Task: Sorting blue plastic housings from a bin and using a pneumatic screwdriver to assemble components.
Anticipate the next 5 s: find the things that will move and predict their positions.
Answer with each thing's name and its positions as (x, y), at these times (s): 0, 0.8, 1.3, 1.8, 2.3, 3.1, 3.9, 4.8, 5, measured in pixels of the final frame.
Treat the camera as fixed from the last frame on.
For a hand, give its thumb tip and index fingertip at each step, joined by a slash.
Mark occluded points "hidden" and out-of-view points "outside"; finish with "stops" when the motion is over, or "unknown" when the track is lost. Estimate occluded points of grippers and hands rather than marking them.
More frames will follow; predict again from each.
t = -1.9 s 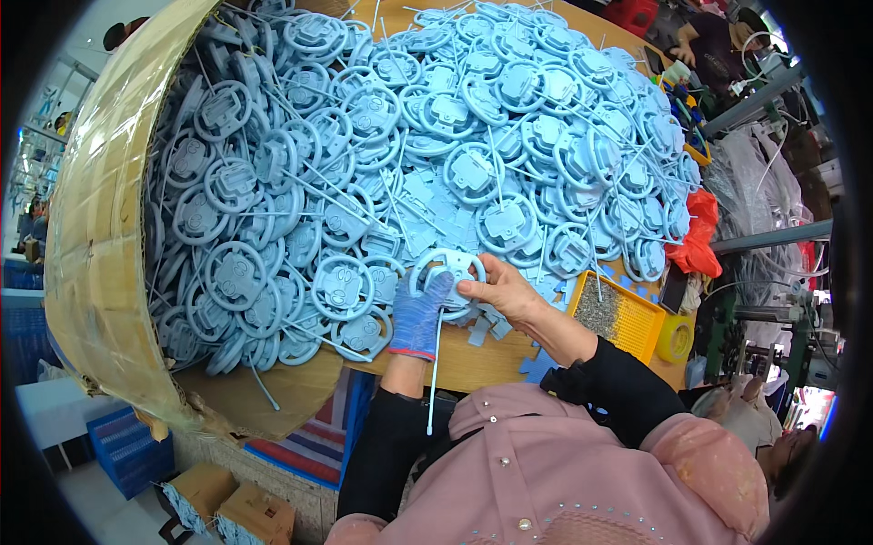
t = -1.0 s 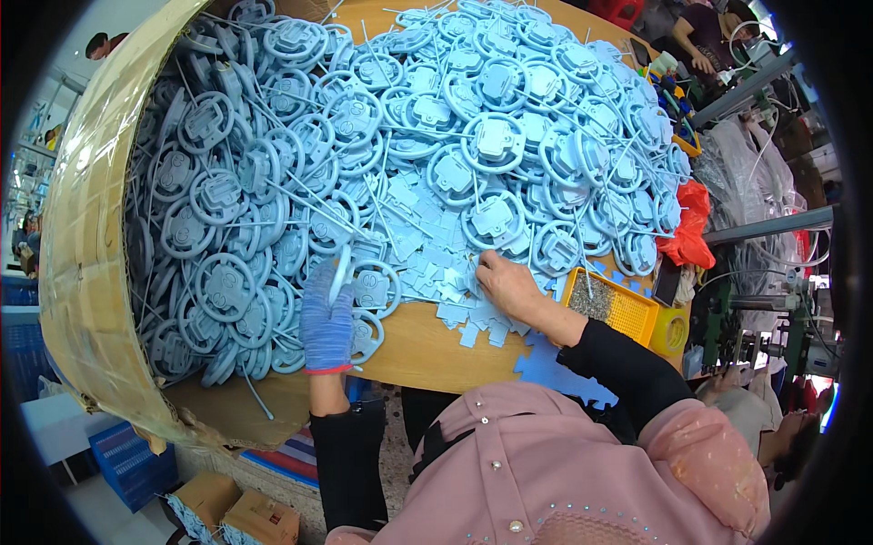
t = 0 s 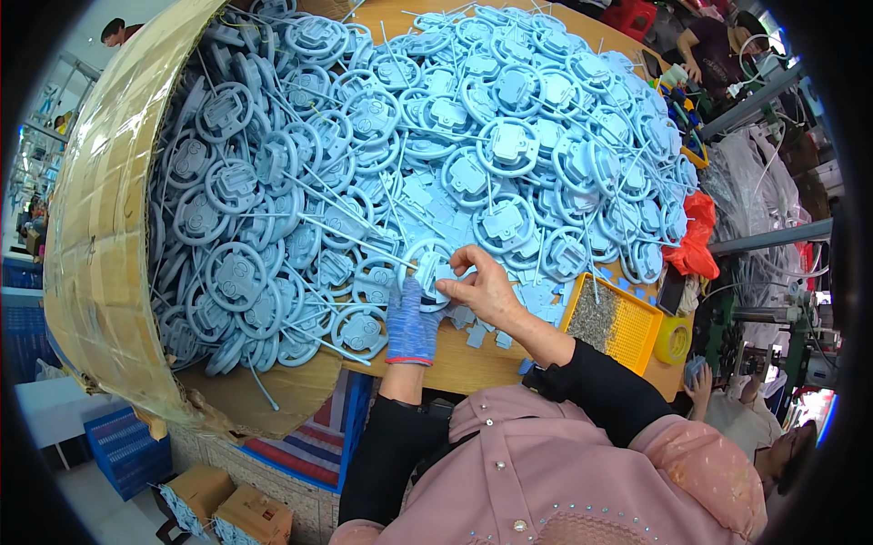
blue ring housing with stem: (428, 272) (429, 271) (433, 279) (541, 128) (553, 118) stops
blue ring housing with stem: (377, 282) (377, 282) (377, 282) (384, 282) (371, 261) (420, 273) (428, 276) stops
small blue cover plate: hidden hidden hidden hidden (471, 281) (434, 288) (435, 278) stops
left hand: (411, 277)/(418, 265) (431, 279)/(415, 263) (448, 292)/(430, 263) (411, 305)/(380, 258) (382, 276)/(362, 254) (413, 272)/(410, 254) (436, 285)/(421, 257) (434, 288)/(430, 269) (440, 286)/(431, 270)
right hand: (444, 282)/(456, 267) (451, 259)/(457, 264) (446, 269)/(445, 265) (507, 234)/(495, 223) (479, 292)/(475, 272) (441, 286)/(440, 275) (446, 267)/(449, 251) (452, 275)/(453, 259) (454, 273)/(454, 257)

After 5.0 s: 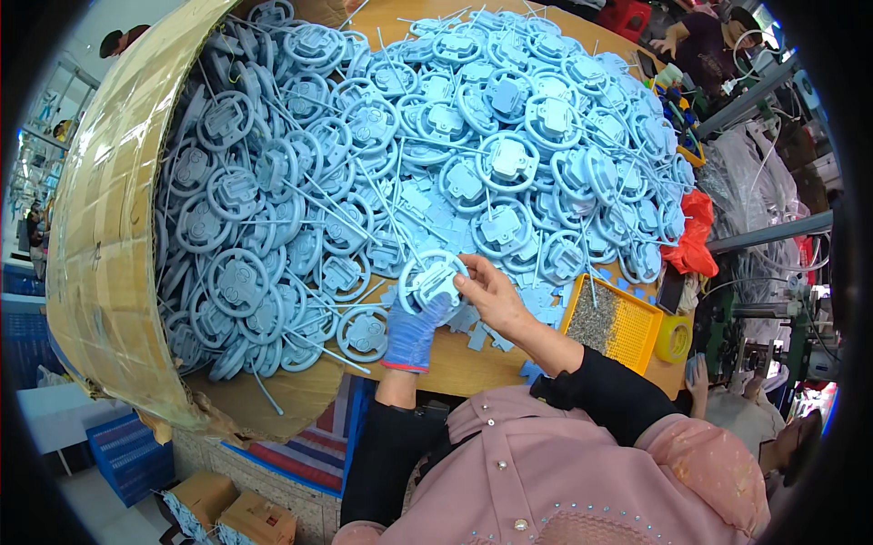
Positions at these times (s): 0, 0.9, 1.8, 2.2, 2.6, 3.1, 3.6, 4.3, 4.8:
blue ring housing with stem: (364, 332) hidden (373, 316) (402, 303) (403, 334) (425, 331) (434, 323) (494, 236) (591, 114)
small blue cover plate: hidden hidden hidden hidden (449, 311) (432, 337) (434, 327) hidden hidden
left hand: (441, 291)/(432, 275) (435, 299)/(424, 278) (406, 347)/(369, 307) (444, 312)/(390, 275) (398, 322)/(373, 303) (403, 319)/(392, 305) (415, 311)/(402, 294) (485, 300)/(425, 244) (426, 313)/(400, 297)
right hand: (455, 278)/(454, 261) (445, 292)/(442, 281) (486, 309)/(480, 284) (482, 292)/(477, 278) (461, 313)/(444, 300) (443, 337)/(434, 322) (445, 321)/(447, 297) (532, 239)/(530, 227) (509, 324)/(512, 304)

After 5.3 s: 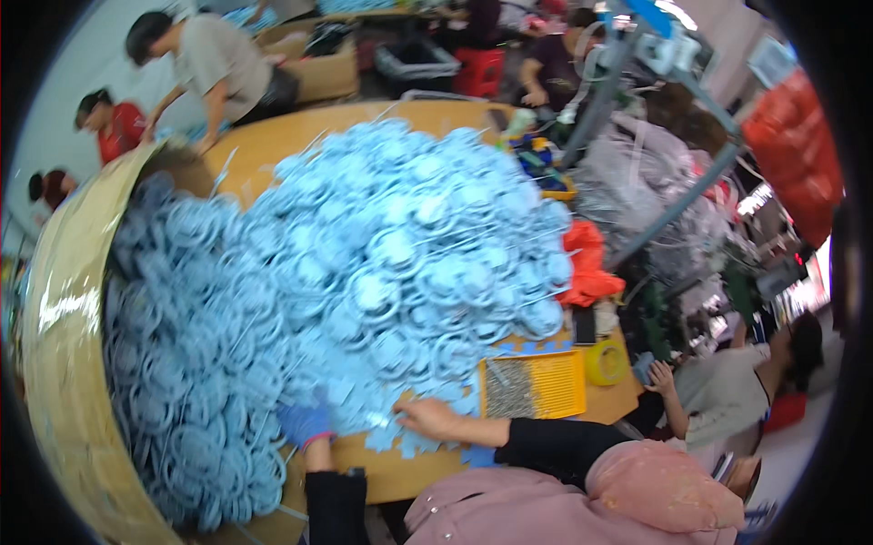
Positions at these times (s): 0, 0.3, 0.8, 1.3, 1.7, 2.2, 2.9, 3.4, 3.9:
blue ring housing with stem: (306, 405) (322, 414) (333, 420) (357, 442) (320, 437) (325, 431) (337, 407) (364, 278) (364, 278)
blue ring housing with stem: hidden hidden hidden hidden hidden hidden (263, 379) (264, 375) (288, 392)
left hand: (324, 389)/(285, 390) (338, 406)/(294, 398) (343, 412)/(301, 403) (351, 434)/(340, 418) (346, 411)/(331, 396) (356, 418)/(320, 395) (380, 422)/(337, 384) (294, 386)/(258, 370) (286, 384)/(278, 374)
right hand: (402, 420)/(399, 407) (404, 414)/(397, 402) (371, 419)/(366, 408) (354, 413)/(349, 402) (361, 431)/(349, 408) (368, 412)/(364, 396) (398, 388)/(399, 370) (402, 409)/(393, 393) (392, 420)/(384, 398)

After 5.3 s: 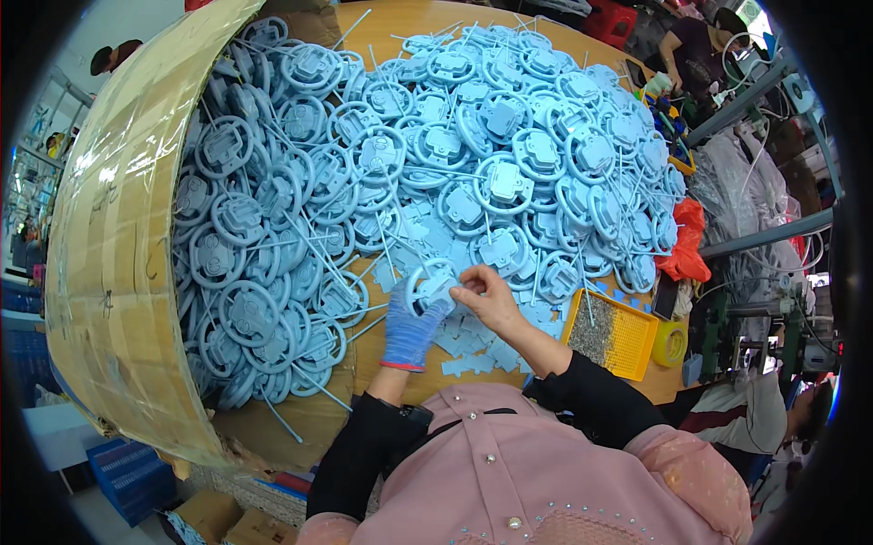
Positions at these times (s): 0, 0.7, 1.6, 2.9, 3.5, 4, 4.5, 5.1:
blue ring housing with stem: (432, 287) (546, 156) (503, 139) stops
blue ring housing with stem: (378, 154) (378, 154) (417, 178) (410, 287) (418, 296) (420, 302) (422, 299) (435, 301)
left hand: (443, 303)/(421, 276) (435, 199)/(398, 153) (410, 209)/(382, 178) (410, 294)/(402, 263) (416, 298)/(412, 276) (414, 294)/(418, 279) (412, 288)/(418, 277) (441, 297)/(438, 283)
right hand: (453, 289)/(460, 283) (549, 212)/(542, 197) (492, 321)/(491, 311) (435, 296)/(433, 257) (440, 285)/(439, 278) (439, 302)/(436, 264) (437, 295)/(436, 273) (452, 301)/(453, 289)

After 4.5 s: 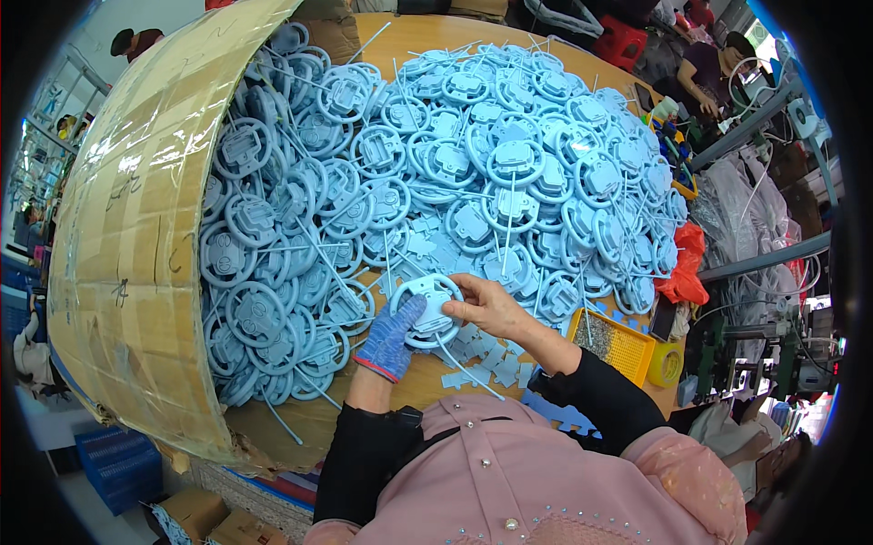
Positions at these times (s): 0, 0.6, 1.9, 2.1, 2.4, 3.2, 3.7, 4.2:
blue ring housing with stem: (428, 311) (441, 313) (514, 165) stops
blue ring housing with stem: hidden hidden (444, 237) (443, 270) (456, 287) (504, 270) stops
blue ring housing with stem: hidden hidden hidden hidden hidden (410, 304) (442, 280) (444, 282)
small blue cover plate: hidden hidden hidden hidden hidden (469, 301) (458, 285) (453, 283)
left hand: (419, 300)/(425, 290) (447, 310)/(444, 296) (418, 239)/(414, 217) (421, 276)/(418, 251) (438, 313)/(411, 258) (398, 306)/(403, 287) (446, 294)/(433, 271) (457, 299)/(444, 273)
right hand: (443, 308)/(443, 287) (457, 315)/(458, 303) (475, 294)/(484, 255) (466, 289)/(464, 268) (475, 299)/(472, 269) (480, 311)/(477, 302) (467, 287)/(464, 293) (467, 287)/(471, 279)

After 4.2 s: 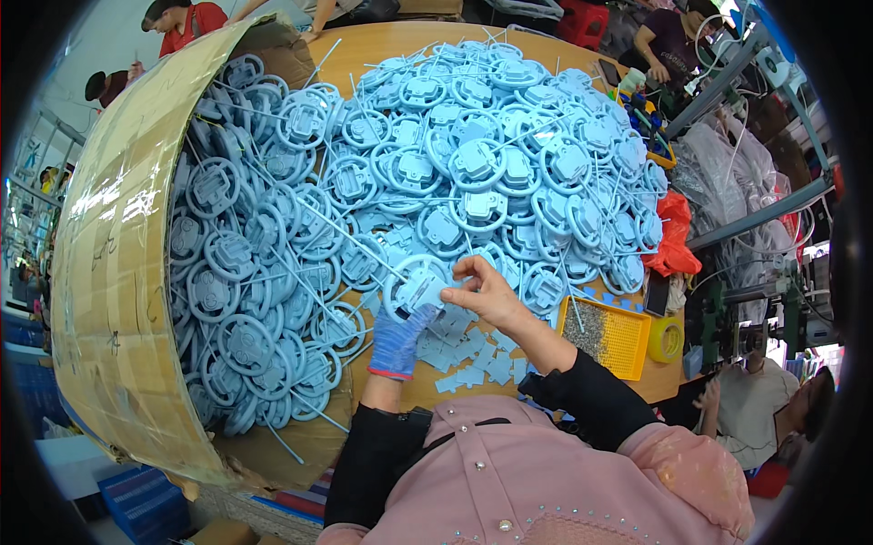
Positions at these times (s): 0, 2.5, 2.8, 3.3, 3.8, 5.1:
blue ring housing with stem: (420, 290) (476, 204) (476, 204) (476, 204) (476, 204) hidden
blue ring housing with stem: hidden (412, 284) (421, 319) (435, 310) (435, 293) (477, 200)
small blue cover plate: hidden hidden (493, 327) (493, 325) (454, 305) (477, 200)
left hand: (434, 305)/(420, 281) (380, 280)/(409, 260) (396, 320)/(412, 299) (429, 316)/(424, 290) (433, 305)/(419, 283) (381, 265)/(354, 237)
right hand: (443, 293)/(448, 283) (506, 342)/(505, 329) (504, 341)/(498, 324) (504, 324)/(501, 321) (468, 306)/(467, 308) (476, 348)/(471, 324)

